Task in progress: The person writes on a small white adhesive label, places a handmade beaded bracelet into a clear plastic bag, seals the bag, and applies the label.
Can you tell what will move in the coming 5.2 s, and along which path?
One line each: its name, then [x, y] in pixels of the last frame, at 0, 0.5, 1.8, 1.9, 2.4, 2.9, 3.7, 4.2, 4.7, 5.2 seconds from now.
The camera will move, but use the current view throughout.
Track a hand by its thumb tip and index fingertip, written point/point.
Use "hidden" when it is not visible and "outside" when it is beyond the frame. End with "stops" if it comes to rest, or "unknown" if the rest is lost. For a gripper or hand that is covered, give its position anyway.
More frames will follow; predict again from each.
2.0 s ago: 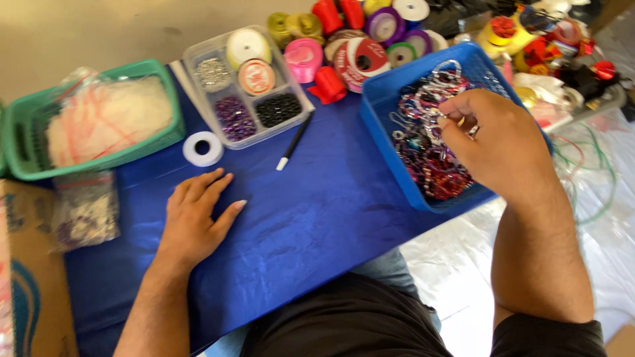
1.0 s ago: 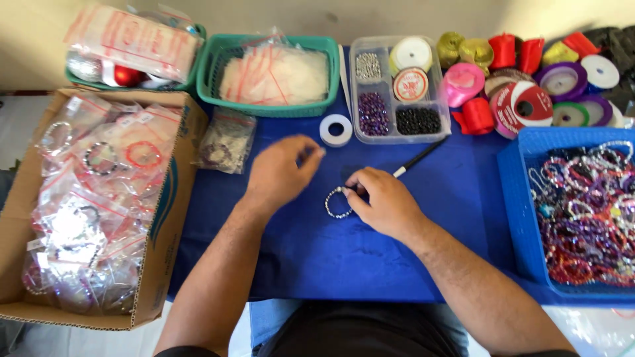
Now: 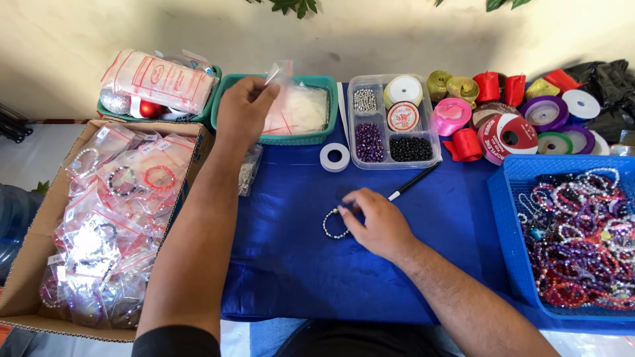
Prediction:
black and silver beaded bracelet: [336, 223] [337, 218] [337, 218] [337, 218] [337, 218] [337, 218] [337, 218] [338, 225] [343, 199] [342, 203]
small clear zip bag: [279, 76] [346, 195] [328, 210] [329, 209] [330, 214] [327, 213] [329, 203] [324, 189] [332, 201] [329, 209]
left hand: [276, 87]/[273, 91] [318, 171]/[346, 186] [338, 229]/[334, 190] [338, 232]/[337, 189] [338, 243]/[337, 200] [339, 238]/[332, 200] [336, 225]/[329, 193] [333, 204]/[318, 188] [338, 219]/[329, 195] [340, 226]/[337, 193]
right hand: [342, 213]/[347, 205] [355, 196]/[354, 197] [348, 227]/[335, 206] [347, 229]/[335, 205] [346, 225]/[343, 210] [342, 226]/[346, 201] [350, 207]/[346, 191] [345, 235]/[350, 221] [356, 201]/[360, 192] [360, 209]/[355, 188]

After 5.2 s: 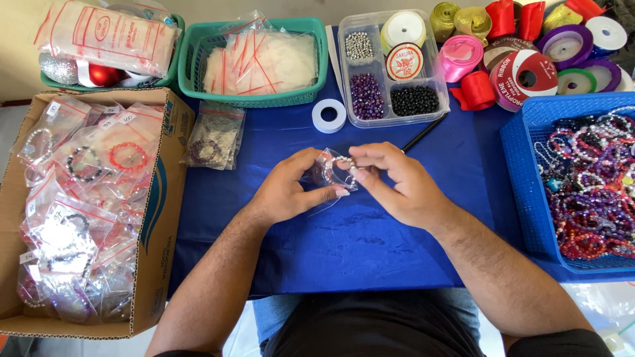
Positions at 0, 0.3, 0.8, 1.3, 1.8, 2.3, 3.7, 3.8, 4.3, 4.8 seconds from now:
black and silver beaded bracelet: [340, 173] [336, 176] [321, 192] [332, 193] [332, 193] [335, 202] [334, 207] [333, 207] [337, 200] [320, 190]
small clear zip bag: [326, 180] [326, 186] [324, 185] [335, 180] [335, 186] [336, 193] [336, 200] [335, 200] [338, 189] [324, 176]
left hand: [340, 197]/[334, 162] [344, 202]/[341, 169] [340, 194]/[336, 165] [337, 188]/[330, 175] [332, 176]/[330, 167] [327, 165]/[328, 169] [335, 173]/[337, 174] [335, 172]/[337, 173] [325, 159]/[333, 159] [309, 143]/[315, 149]
right hand: [362, 178]/[355, 154] [352, 182]/[352, 168] [343, 200]/[340, 176] [362, 163]/[367, 138] [359, 166]/[363, 167] [352, 176]/[357, 173] [350, 171]/[351, 176] [350, 171]/[351, 175] [353, 161]/[359, 166] [338, 186]/[357, 168]

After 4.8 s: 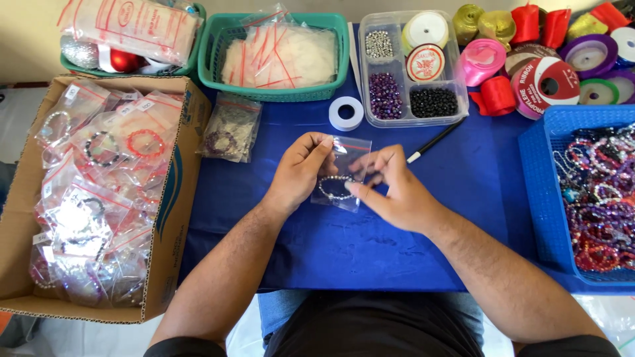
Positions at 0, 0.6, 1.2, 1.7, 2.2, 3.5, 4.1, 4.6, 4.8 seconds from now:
black and silver beaded bracelet: [336, 187] [299, 137] [227, 146] stops
small clear zip bag: [341, 175] [305, 124] [232, 134] stops
pink and purple beaded bracelet: hidden hidden hidden hidden hidden outside [384, 188] [361, 194] [362, 194]
left hand: [328, 140]/[333, 147] [339, 166]/[340, 145] [346, 173]/[337, 138] [344, 171]/[339, 137] [345, 171]/[338, 140] [345, 171]/[340, 138] [355, 189]/[363, 169] [354, 185]/[351, 175] [337, 140]/[330, 134]
right hand: [356, 185]/[376, 168] [314, 145]/[320, 119] [230, 148]/[232, 120] [234, 140]/[243, 117] [511, 122]/[521, 109] outside [397, 174]/[391, 175] [363, 188]/[374, 178] [362, 186]/[375, 177]

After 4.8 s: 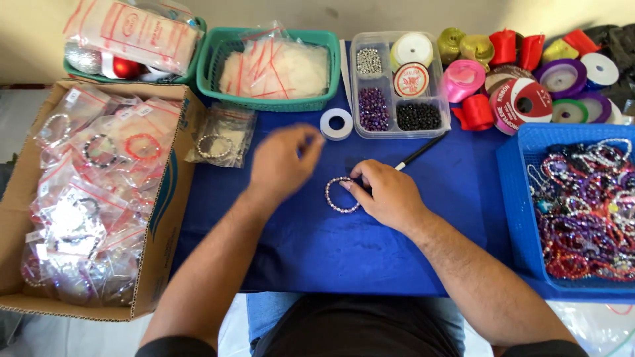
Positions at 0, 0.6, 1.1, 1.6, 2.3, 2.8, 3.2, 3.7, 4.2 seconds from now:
small clear zip bag: hidden hidden [276, 62] [344, 198] [356, 202] [348, 202] [347, 197] [344, 186] [342, 196]
left hand: [321, 142]/[316, 137] [288, 79]/[269, 79] [265, 58]/[261, 57] [351, 181]/[351, 176] [351, 176]/[361, 181] [353, 175]/[360, 177] [348, 172]/[355, 173] [345, 164]/[352, 155] [344, 141]/[337, 120]
right hand: [344, 187]/[357, 179] [350, 190]/[362, 180] [353, 189]/[363, 175] [365, 176]/[362, 172] [361, 179]/[380, 186] [363, 182]/[370, 177] [363, 184]/[373, 167] [359, 189]/[369, 186] [359, 191]/[373, 191]

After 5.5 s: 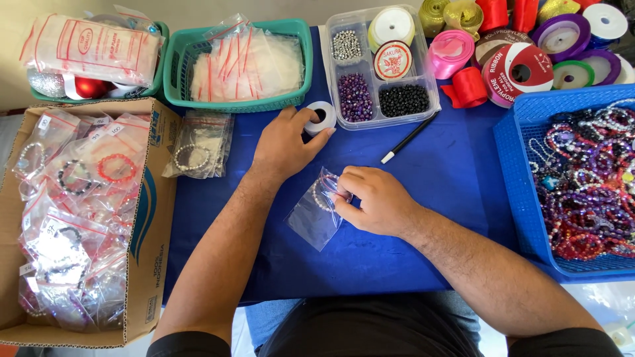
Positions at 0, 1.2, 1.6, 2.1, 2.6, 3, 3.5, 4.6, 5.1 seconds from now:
pink and purple beaded bracelet: [328, 192] [328, 192] [331, 193] [351, 166] [340, 169] [338, 176] [331, 187] [318, 198] [324, 199]
small clear zip bag: [319, 209] [319, 195] [310, 177] [309, 175] [318, 191] [326, 193] [325, 193] [324, 186] [329, 186]
left hand: [330, 134]/[314, 120] [331, 183]/[326, 162] [311, 163]/[306, 151] [306, 158]/[305, 147] [322, 182]/[325, 158] [329, 190]/[331, 165] [329, 191]/[330, 164] [323, 179]/[321, 151] [321, 176]/[324, 159]
right hand: [338, 202]/[349, 198] [344, 175]/[347, 174] [334, 214]/[338, 170] [357, 160]/[361, 153] [362, 164]/[355, 155] [354, 179]/[348, 146] [348, 184]/[340, 176] [353, 173]/[351, 170] [356, 169]/[353, 154]

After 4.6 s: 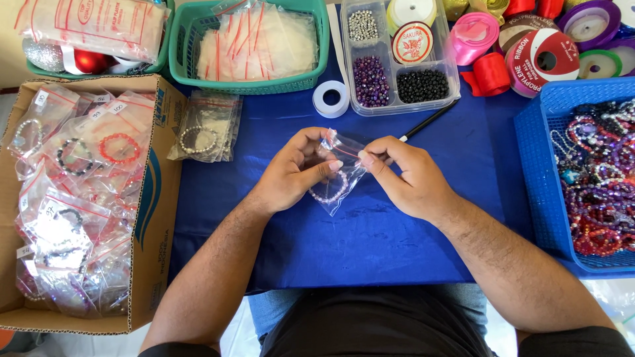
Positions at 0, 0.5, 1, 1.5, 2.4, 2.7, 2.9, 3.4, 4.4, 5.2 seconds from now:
pink and purple beaded bracelet: [328, 185] [334, 187] [338, 194] [345, 196] [352, 201] [354, 205] [355, 203] [343, 193] [206, 147] [179, 145]
small clear zip bag: [335, 174] [339, 173] [339, 181] [345, 183] [352, 188] [354, 194] [353, 190] [344, 179] [207, 130] [183, 137]
left hand: [334, 166]/[333, 137] [332, 164]/[335, 146] [328, 155]/[329, 153] [329, 157]/[332, 156] [337, 162]/[342, 165] [341, 165]/[349, 165] [337, 162]/[343, 164] [326, 154]/[330, 158] [339, 177]/[329, 137] [330, 167]/[330, 137]
right hand: [366, 161]/[364, 158] [369, 157]/[366, 142] [367, 159]/[366, 158] [365, 163]/[366, 162] [361, 165]/[360, 167] [356, 167]/[356, 168] [359, 163]/[359, 165] [371, 155]/[368, 159] [211, 140]/[209, 111] [247, 151]/[246, 105]

